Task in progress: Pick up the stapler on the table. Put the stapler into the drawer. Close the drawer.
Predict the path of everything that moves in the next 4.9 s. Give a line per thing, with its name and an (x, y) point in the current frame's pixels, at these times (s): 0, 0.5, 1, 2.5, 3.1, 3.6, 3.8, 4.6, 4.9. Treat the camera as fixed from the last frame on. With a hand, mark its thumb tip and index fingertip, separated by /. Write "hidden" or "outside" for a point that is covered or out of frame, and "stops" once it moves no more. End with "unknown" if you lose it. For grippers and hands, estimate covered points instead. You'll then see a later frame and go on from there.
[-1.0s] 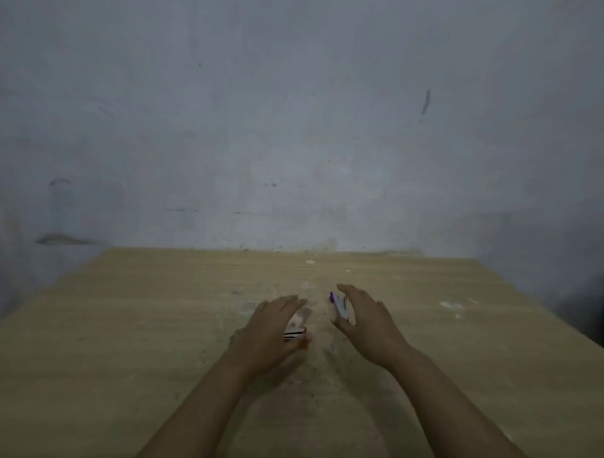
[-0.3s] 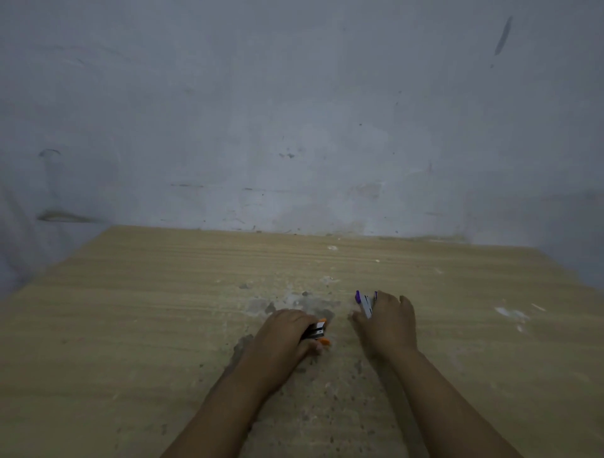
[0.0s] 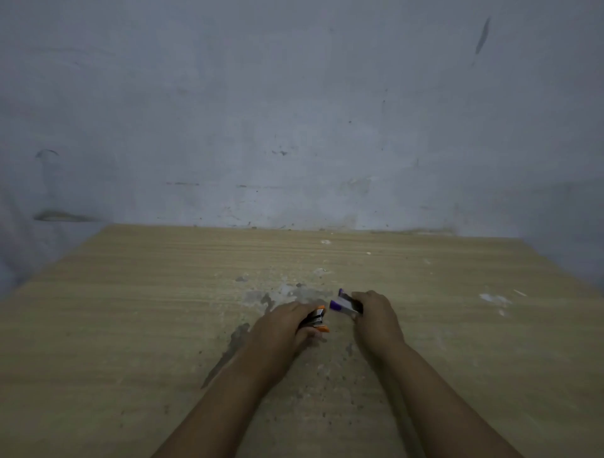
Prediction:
orange and metal stapler: (312, 320) (425, 386) outside outside outside outside outside hidden hidden
purple and metal stapler: (350, 305) (503, 377) outside outside outside outside outside hidden hidden
left hand: (320, 324)/(322, 303) (434, 397)/(433, 355) outside outside outside outside outside outside outside
right hand: (359, 312)/(350, 300) (519, 409)/(497, 366) outside outside outside outside outside outside outside

